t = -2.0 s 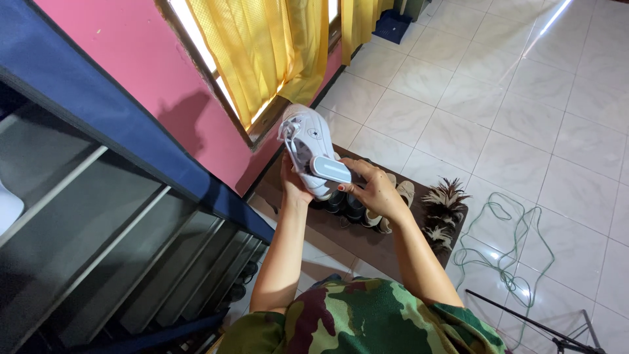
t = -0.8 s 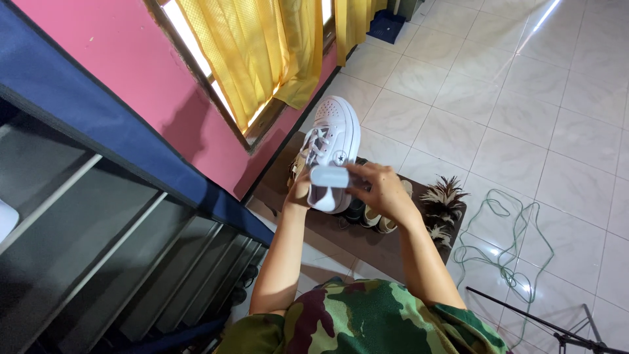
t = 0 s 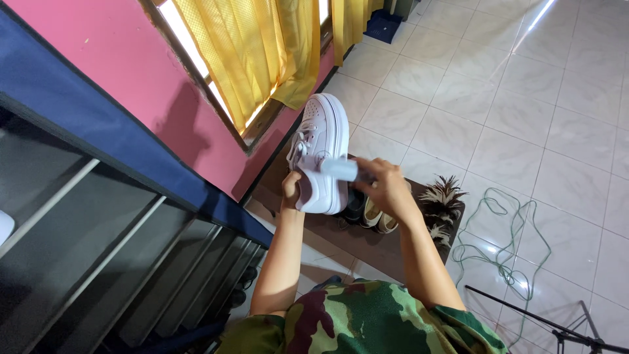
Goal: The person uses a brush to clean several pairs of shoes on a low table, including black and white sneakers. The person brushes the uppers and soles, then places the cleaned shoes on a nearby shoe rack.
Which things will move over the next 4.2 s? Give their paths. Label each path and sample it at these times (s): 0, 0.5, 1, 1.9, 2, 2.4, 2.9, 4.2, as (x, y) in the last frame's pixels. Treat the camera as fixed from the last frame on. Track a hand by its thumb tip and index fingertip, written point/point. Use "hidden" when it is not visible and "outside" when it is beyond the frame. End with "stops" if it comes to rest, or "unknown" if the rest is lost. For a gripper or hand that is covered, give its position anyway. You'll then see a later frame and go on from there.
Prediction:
white sneaker with star logo: (320, 150) (333, 151) (322, 152) (331, 153) (331, 154) (327, 154) (325, 155) (323, 172)
light blue shoe brush: (347, 171) (344, 173) (356, 164) (378, 130) (369, 138) (364, 137) (366, 132) (357, 142)
left hand: (296, 174)/(309, 155) (320, 182)/(319, 156) (304, 172)/(315, 156) (319, 184)/(314, 142) (321, 182)/(312, 142) (321, 177)/(302, 142) (319, 183)/(295, 150) (306, 184)/(308, 162)
right hand: (355, 183)/(355, 158) (356, 182)/(356, 156) (361, 178)/(360, 152) (371, 152)/(379, 127) (369, 153)/(377, 128) (364, 153)/(371, 128) (364, 152)/(377, 127) (360, 156)/(370, 131)

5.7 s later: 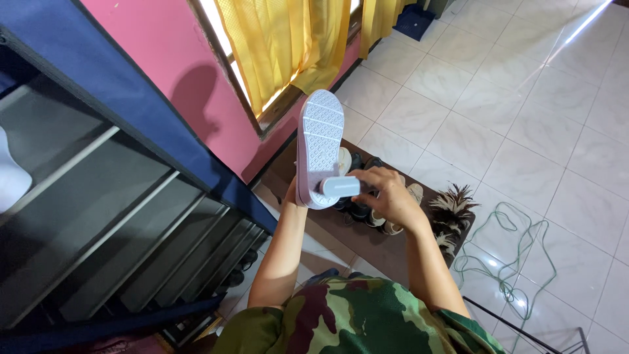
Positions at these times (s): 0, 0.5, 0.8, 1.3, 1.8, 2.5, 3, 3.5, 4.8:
white sneaker with star logo: (319, 149) (324, 152) (324, 158) (330, 164) (327, 175) (325, 175) (321, 176) (312, 160) (109, 197)
light blue shoe brush: (349, 187) (335, 197) (355, 171) (363, 155) (364, 146) (357, 128) (368, 130) (331, 174) (172, 187)
left hand: (319, 162)/(329, 152) (321, 159)/(334, 148) (319, 160)/(335, 150) (318, 163)/(334, 155) (316, 168)/(330, 162) (314, 173)/(329, 165) (311, 164)/(329, 156) (303, 162)/(322, 154) (128, 259)/(108, 222)
right hand: (353, 200)/(349, 175) (348, 207)/(338, 181) (362, 186)/(357, 161) (366, 172)/(367, 146) (366, 160)/(375, 138) (362, 144)/(365, 119) (364, 151)/(375, 128) (334, 192)/(335, 167) (164, 211)/(158, 189)

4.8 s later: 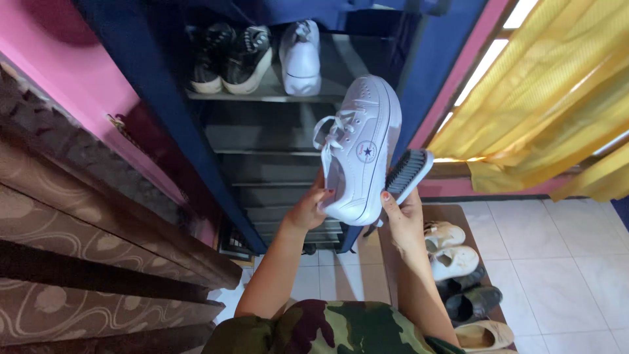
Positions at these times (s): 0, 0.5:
white sneaker with star logo: (360, 149) (358, 94)
light blue shoe brush: (404, 184) (402, 146)
left hand: (330, 194)/(338, 160) (347, 105)/(332, 82)
right hand: (384, 192)/(391, 174) (377, 152)/(397, 132)

